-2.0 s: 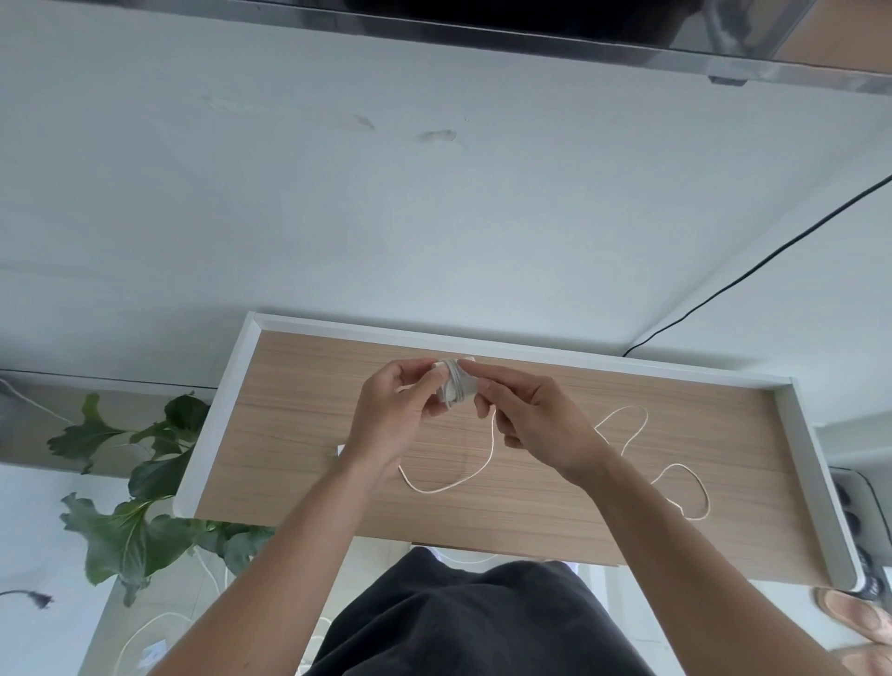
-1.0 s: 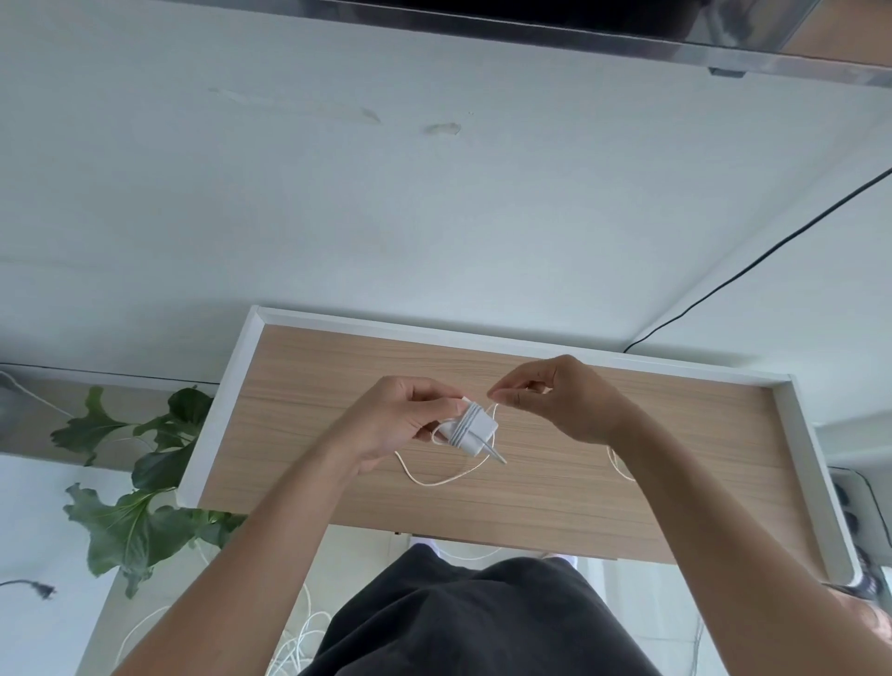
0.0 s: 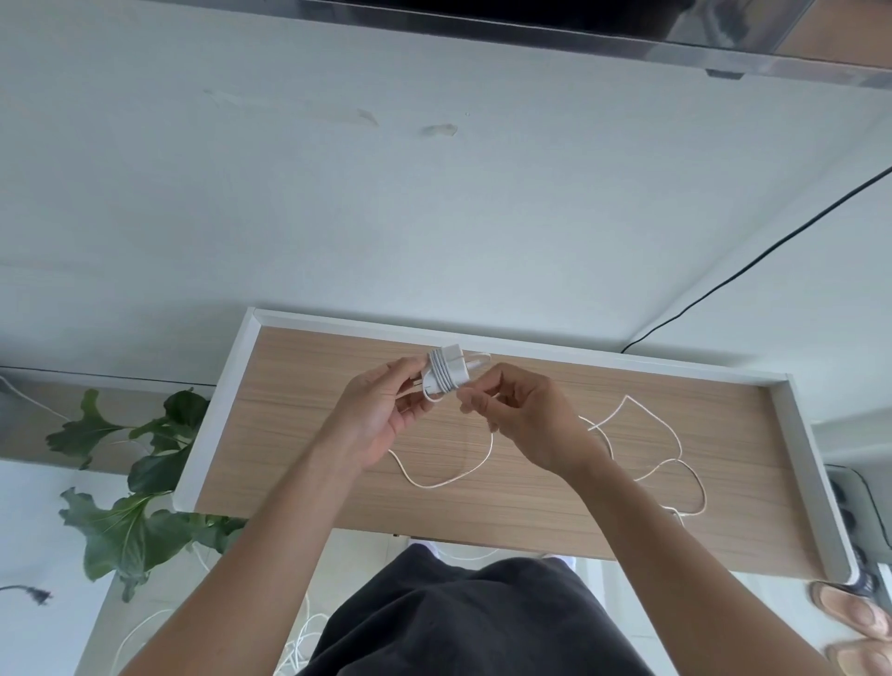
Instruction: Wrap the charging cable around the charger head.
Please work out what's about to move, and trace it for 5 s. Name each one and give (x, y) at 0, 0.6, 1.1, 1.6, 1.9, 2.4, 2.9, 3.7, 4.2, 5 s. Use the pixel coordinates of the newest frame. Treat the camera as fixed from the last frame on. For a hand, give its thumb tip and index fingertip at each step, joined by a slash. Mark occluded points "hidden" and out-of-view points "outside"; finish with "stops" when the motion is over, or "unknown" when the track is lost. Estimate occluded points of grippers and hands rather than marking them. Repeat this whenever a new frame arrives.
white charger with cable: (446, 369) (471, 422) (466, 416) (455, 369) (466, 372) (489, 433) (454, 403) (478, 404) (463, 405) (447, 367)
left hand: (426, 362)/(434, 365) (459, 401)/(463, 400) (456, 401)/(449, 401) (437, 365)/(433, 366) (447, 364)/(457, 368) (475, 412)/(477, 409) (447, 387)/(443, 390) (457, 388)/(467, 394) (449, 386)/(447, 384) (437, 362)/(441, 369)
right hand: (468, 393)/(475, 404) (492, 404)/(492, 405) (474, 381)/(464, 386) (465, 399)/(470, 408) (473, 402)/(489, 424) (499, 394)/(494, 391) (469, 398)/(460, 398) (489, 428)/(503, 444) (490, 392)/(482, 399) (480, 395)/(475, 393)

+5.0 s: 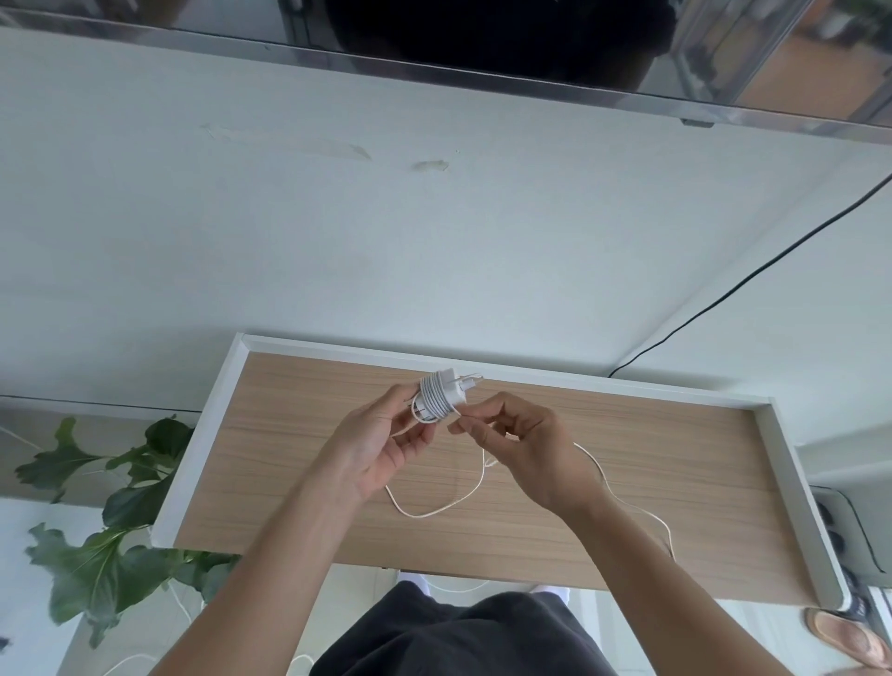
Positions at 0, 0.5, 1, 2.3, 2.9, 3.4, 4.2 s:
white charger with cable: (439, 394) (458, 460) (444, 423) (440, 418) (423, 380) (458, 432) (445, 429)
left hand: (429, 390)/(433, 397) (448, 435)/(454, 431) (434, 409)/(425, 409) (425, 403)/(434, 375) (405, 376)/(421, 357) (440, 417)/(469, 404) (432, 415)/(454, 402)
right hand: (472, 423)/(467, 421) (484, 443)/(474, 439) (465, 412)/(464, 421) (476, 395)/(461, 391) (468, 407)/(468, 420) (486, 402)/(481, 400) (484, 411)/(468, 406)

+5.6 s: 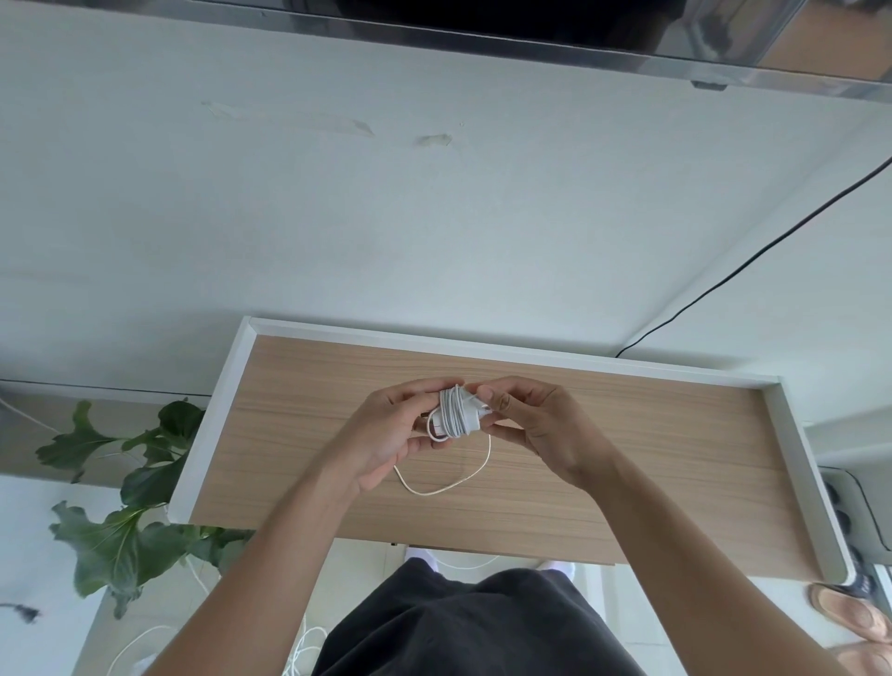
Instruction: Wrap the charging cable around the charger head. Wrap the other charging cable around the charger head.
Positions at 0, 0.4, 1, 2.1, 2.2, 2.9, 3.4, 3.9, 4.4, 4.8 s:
white charger with cable: (459, 411) (461, 390) (451, 390) (455, 397) (462, 396) (569, 417) (667, 444) (692, 449) stops
left hand: (442, 397)/(463, 385) (442, 379)/(455, 355) (436, 381)/(447, 353) (444, 395)/(449, 367) (448, 395)/(455, 368) (555, 431)/(558, 411) (660, 451)/(680, 447) (685, 459)/(727, 451) (678, 452)/(669, 440) (548, 423)/(563, 419)
right hand: (486, 393)/(472, 398) (482, 377)/(495, 406) (473, 388)/(477, 396) (480, 399)/(503, 414) (492, 396)/(502, 413) (588, 426)/(583, 417) (686, 455)/(681, 446) (711, 470)/(696, 451) (702, 467)/(704, 449) (643, 455)/(650, 438)

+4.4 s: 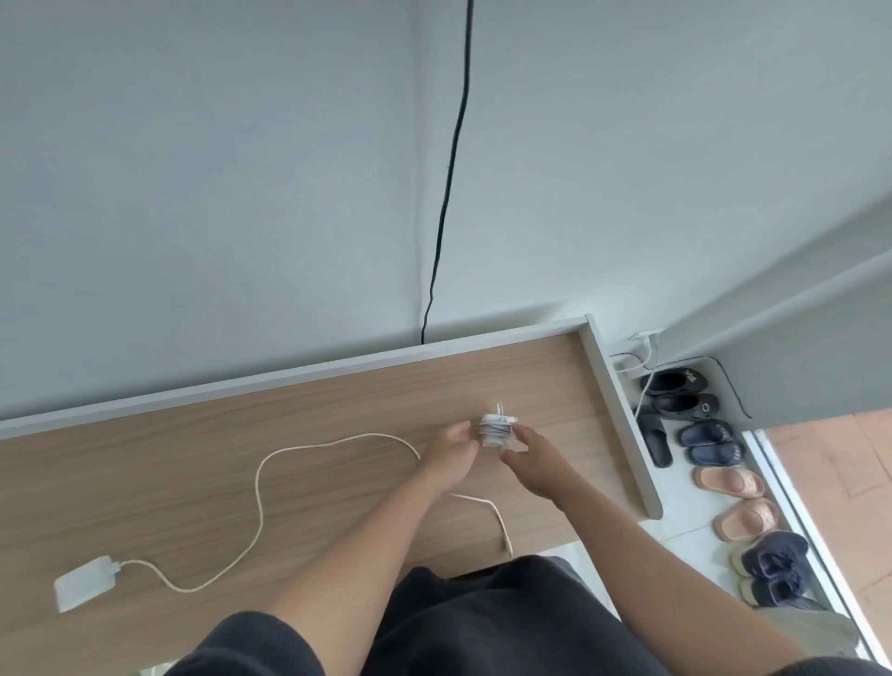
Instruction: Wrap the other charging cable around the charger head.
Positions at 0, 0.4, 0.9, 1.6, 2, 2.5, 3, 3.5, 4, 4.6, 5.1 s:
white charger with cable: (85, 583) (85, 583) (85, 583) (66, 570) (25, 529) outside outside outside (11, 550) (17, 495) outside
left hand: (475, 445)/(476, 426) (312, 466)/(332, 453) (76, 572)/(92, 541) (85, 588)/(74, 557) (19, 538)/(22, 512) outside outside/(20, 502) outside/(1, 489) (19, 543)/(30, 494) outside (23, 536)/(31, 488)
right hand: (503, 453)/(512, 426) (427, 468)/(444, 438) (243, 544)/(250, 506) (226, 532)/(255, 494) (166, 504)/(179, 451) (35, 508)/(5, 497) (33, 536)/(55, 539) (40, 559)/(32, 550) outside (53, 509)/(71, 542) outside

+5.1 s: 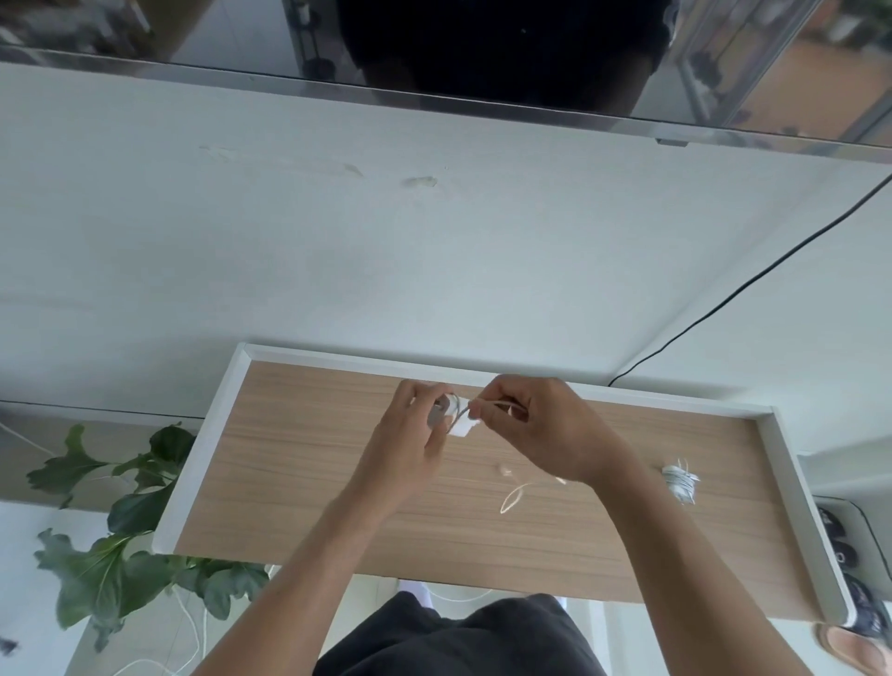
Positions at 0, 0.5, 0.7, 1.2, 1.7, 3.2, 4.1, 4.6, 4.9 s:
white charger with cable: (457, 415) (492, 425) (493, 414) (478, 400) (487, 430) (493, 434) (478, 392) (488, 435) (497, 447)
left hand: (444, 416)/(453, 388) (466, 423)/(475, 396) (467, 418)/(474, 395) (460, 409)/(455, 396) (470, 431)/(467, 408) (473, 431)/(479, 404) (460, 400)/(454, 381) (462, 434)/(476, 411) (475, 443)/(487, 407)
right hand: (480, 405)/(486, 421) (502, 387)/(494, 397) (512, 399)/(494, 399) (487, 431)/(477, 458) (503, 401)/(511, 425) (510, 408)/(520, 430) (495, 417)/(479, 433) (509, 397)/(508, 417) (519, 379)/(509, 394)

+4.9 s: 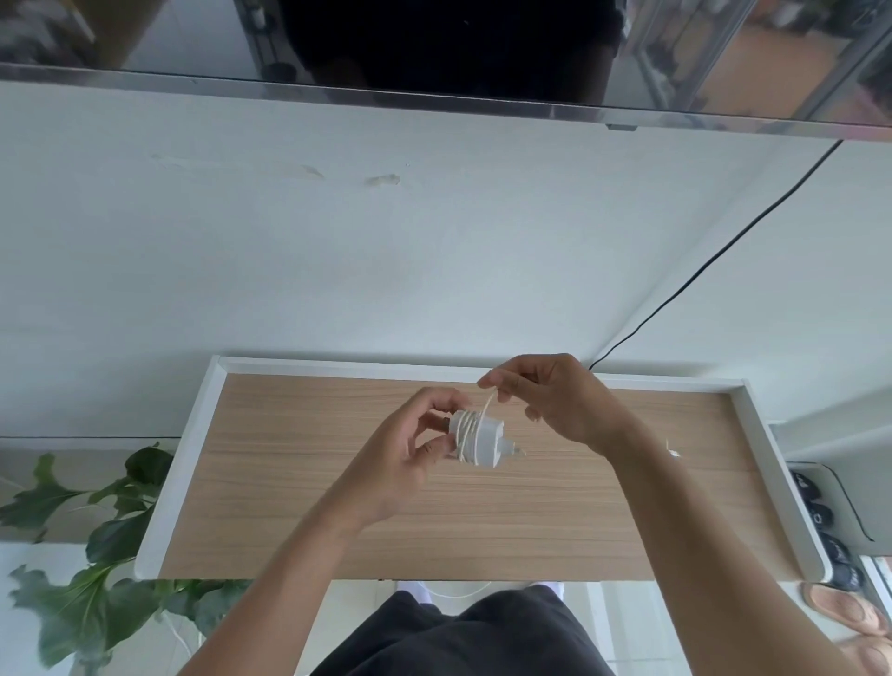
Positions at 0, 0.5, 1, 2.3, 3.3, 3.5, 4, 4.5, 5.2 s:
white charger with cable: (478, 439) (453, 394) (440, 385) (444, 386) (456, 394) (478, 405) (589, 447) (678, 486) (673, 493)
left hand: (456, 437)/(466, 400) (440, 413)/(447, 379) (426, 402)/(436, 383) (433, 392)/(435, 379) (440, 396)/(434, 381) (458, 406)/(457, 397) (567, 441)/(567, 432) (654, 486)/(663, 479) (678, 499)/(641, 480)
right hand: (495, 370)/(486, 385) (487, 384)/(488, 394) (493, 383)/(480, 396) (483, 369)/(475, 382) (485, 388)/(478, 379) (505, 397)/(494, 394) (630, 457)/(612, 456) (716, 494)/(697, 488) (695, 503)/(680, 489)

